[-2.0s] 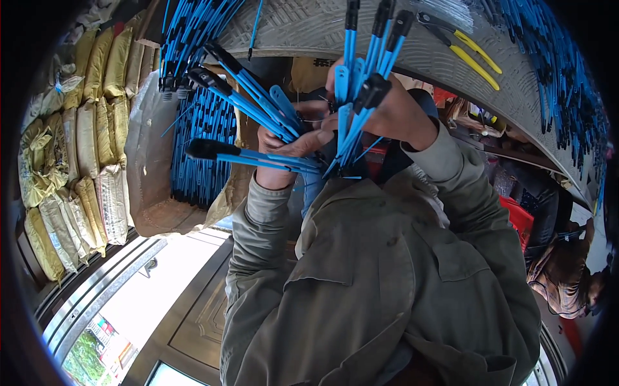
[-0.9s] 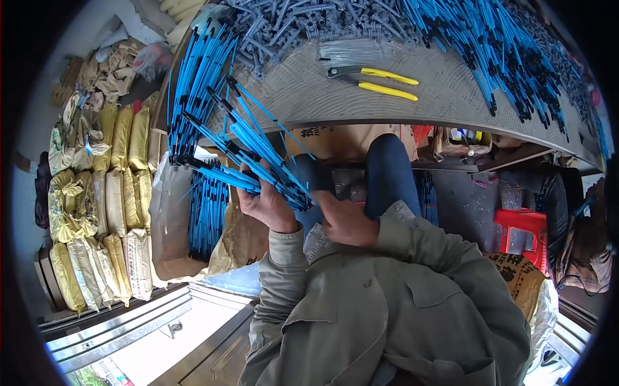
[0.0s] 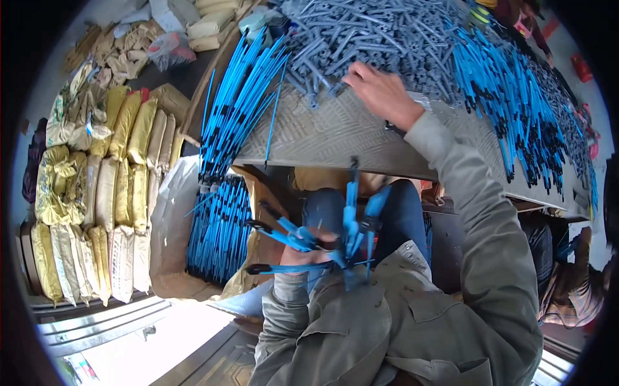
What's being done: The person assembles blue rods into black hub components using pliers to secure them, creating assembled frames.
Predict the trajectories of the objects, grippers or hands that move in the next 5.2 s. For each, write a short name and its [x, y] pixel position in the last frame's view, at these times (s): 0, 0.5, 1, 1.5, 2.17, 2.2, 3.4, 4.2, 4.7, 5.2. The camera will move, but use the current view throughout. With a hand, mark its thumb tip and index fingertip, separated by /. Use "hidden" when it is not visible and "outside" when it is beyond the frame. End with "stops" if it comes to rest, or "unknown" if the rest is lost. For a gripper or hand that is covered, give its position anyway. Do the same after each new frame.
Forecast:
blue rod frame assembly with black joints: [329, 236] [338, 273] [350, 281] [353, 281] [355, 282] [355, 282] [356, 282] [362, 291] [360, 304] [358, 305]
dark grey plastic hub: hidden hidden [349, 259] [353, 276] [355, 278] [355, 277] [355, 274] [361, 285] [359, 296] [358, 297]
left hand: [323, 256]/[326, 237] [335, 294]/[342, 268] [344, 288]/[346, 266] [356, 288]/[352, 266] [355, 287]/[350, 268] [356, 288]/[352, 269] [351, 286]/[344, 264] [349, 298]/[341, 256] [336, 298]/[343, 291] [341, 302]/[338, 289]
right hand: [357, 87]/[353, 79] [344, 83]/[333, 72] [369, 260]/[338, 241] [382, 271]/[357, 247] [364, 289]/[351, 258] [365, 288]/[352, 258] [364, 289]/[358, 262] [367, 298]/[362, 272] [369, 308]/[362, 285] [368, 308]/[363, 288]

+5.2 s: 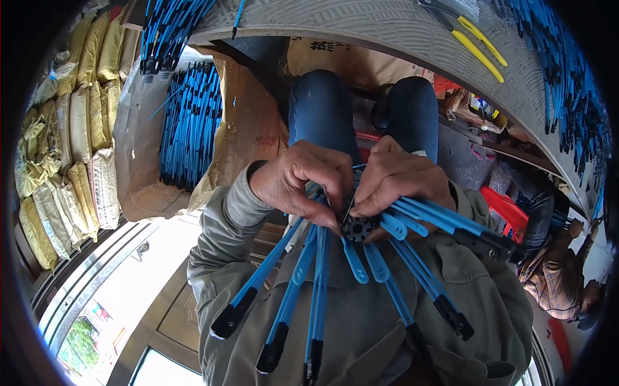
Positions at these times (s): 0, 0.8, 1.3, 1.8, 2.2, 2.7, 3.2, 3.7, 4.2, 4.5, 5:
blue rod frame assembly with black joints: [356, 239] [339, 173] [336, 148] [364, 145] [374, 154] [343, 175] [326, 203] [335, 187] [349, 172] [340, 176] [340, 180]
dark grey plastic hub: [357, 228] [340, 172] [337, 150] [373, 149] [360, 160] [343, 175] [327, 200] [337, 186] [348, 172] [339, 174] [339, 178]
yellow-handled pliers: [468, 37] [468, 37] [468, 37] [468, 37] [468, 37] [468, 37] [468, 37] [468, 37] [460, 30] [429, 147] [417, 152]
left hand: [332, 230]/[330, 211] [299, 112]/[302, 108] [325, 154]/[308, 114] [349, 162]/[357, 138] [361, 172]/[375, 135] [358, 202]/[353, 156] [354, 218]/[344, 179] [368, 193]/[353, 171] [376, 173]/[370, 153] [371, 186]/[368, 153] [373, 196]/[369, 155]
right hand: [369, 247]/[366, 218] [347, 194]/[349, 156] [344, 169]/[356, 139] [364, 179]/[376, 131] [388, 183]/[391, 142] [410, 201]/[390, 163] [354, 204]/[351, 192] [366, 182]/[371, 175] [467, 48]/[479, 45] [445, 139]/[446, 127] [415, 136]/[408, 129]

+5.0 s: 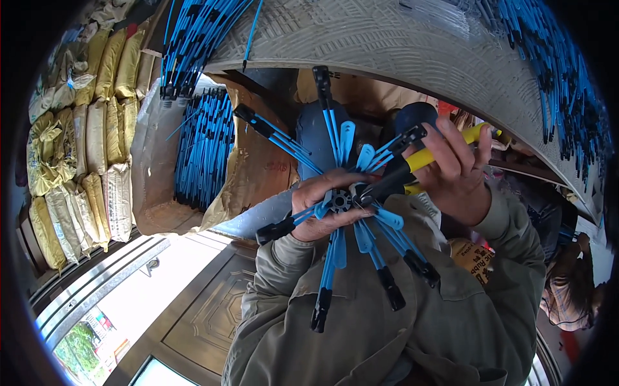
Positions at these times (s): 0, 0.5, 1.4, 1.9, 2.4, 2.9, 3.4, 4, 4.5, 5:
blue rod frame assembly with black joints: [340, 203] [347, 206] [350, 217] [343, 212] [342, 206] [343, 197] [350, 206] [314, 138] hidden hidden
dark grey plastic hub: [339, 201] [346, 204] [349, 212] [343, 210] [342, 205] [341, 197] [349, 203] [318, 155] hidden hidden
yellow-handled pliers: [411, 174] [415, 173] [414, 221] [405, 219] [403, 203] [395, 185] [423, 192] [461, 97] [469, 59] [475, 71]
left hand: [372, 217]/[367, 179] [377, 215]/[370, 182] [370, 246]/[384, 198] [369, 239]/[383, 191] [370, 238]/[375, 191] [378, 219]/[366, 176] [369, 235]/[377, 196] [326, 174]/[320, 142] outside outside
right hand: [410, 158]/[402, 152] [416, 160]/[410, 153] [447, 254]/[423, 234] [433, 241]/[410, 203] [426, 227]/[412, 196] [416, 196]/[415, 178] [453, 217]/[450, 187] [461, 129]/[479, 111] [473, 84]/[492, 74] [350, 35]/[346, 12]

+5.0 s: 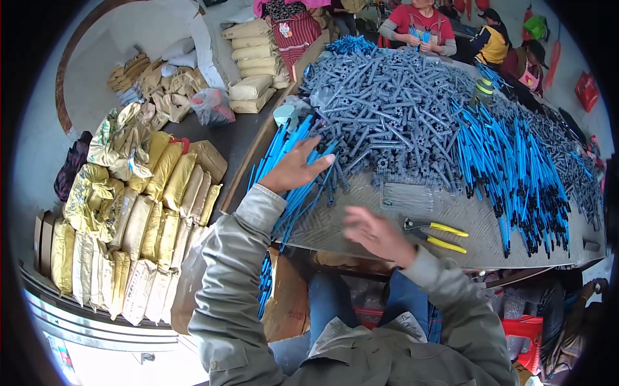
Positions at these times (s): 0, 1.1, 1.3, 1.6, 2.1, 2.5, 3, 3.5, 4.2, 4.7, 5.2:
stack of folded blue frames: [295, 188] [277, 197] stops
bunch of blue hinged rods: hidden hidden hidden hidden hidden hidden [440, 108] [360, 221] [368, 261] [372, 263] [382, 260]
left hand: [328, 162]/[312, 136] [246, 250]/[243, 238] [248, 255]/[243, 243] [246, 276]/[222, 261] [305, 210]/[300, 199] [332, 220]/[336, 215] [366, 221]/[366, 209] [335, 199]/[339, 191] [352, 250]/[353, 246] [347, 244]/[357, 238] [373, 241]/[380, 237]
right hand: [351, 234]/[349, 215] [301, 198]/[300, 199] [305, 197]/[305, 200] [305, 202]/[312, 216] [471, 139]/[475, 143] [478, 142]/[482, 147] [458, 159]/[464, 166] [387, 272]/[396, 273] [513, 210]/[513, 208] [513, 151]/[519, 153] [503, 174]/[507, 174]

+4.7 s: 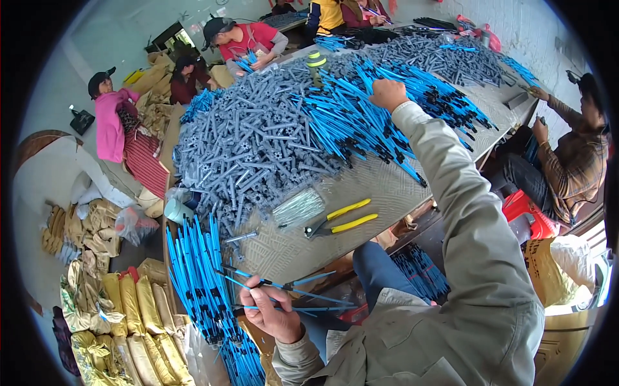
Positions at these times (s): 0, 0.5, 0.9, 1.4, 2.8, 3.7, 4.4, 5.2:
bunch of blue hinged rods: [282, 291] [292, 283] [257, 256] [309, 252] [282, 298] [290, 295] [261, 286] [315, 305]
blue hinged rod: hidden [341, 93] [279, 230] hidden hidden hidden hidden hidden
blue hinged rod: hidden hidden hidden hidden hidden [333, 67] [284, 238] hidden
left hand: [250, 292]/[257, 282] [272, 275]/[279, 266] [244, 233]/[239, 225] [303, 243]/[297, 238] [253, 291]/[275, 292] [274, 281]/[293, 282] [237, 276]/[243, 250] [258, 301]/[276, 287]
right hand: [372, 94]/[379, 91] [365, 125]/[369, 122] [342, 255]/[335, 249] [334, 257]/[332, 240] [352, 89]/[362, 87] [349, 75]/[352, 67] [345, 256]/[336, 246] [387, 159]/[392, 163]

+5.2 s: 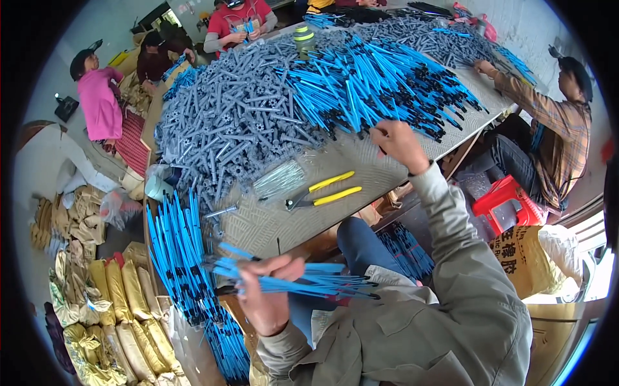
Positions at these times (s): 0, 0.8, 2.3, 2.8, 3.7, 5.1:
bunch of blue hinged rods: [295, 280] [240, 255] [244, 263] [239, 273] [260, 336] [245, 299]
blue hinged rod: hidden hidden [257, 137] [253, 241] hidden hidden
left hand: [236, 275]/[255, 260] [213, 238]/[218, 218] [206, 249]/[212, 234] [207, 251]/[215, 235] [182, 373]/[182, 361] [237, 307]/[225, 287]
right hand: [373, 132]/[377, 136] [372, 221]/[364, 213] [338, 181]/[335, 176] [352, 238]/[347, 236] [324, 154]/[341, 156] [294, 168]/[291, 170]

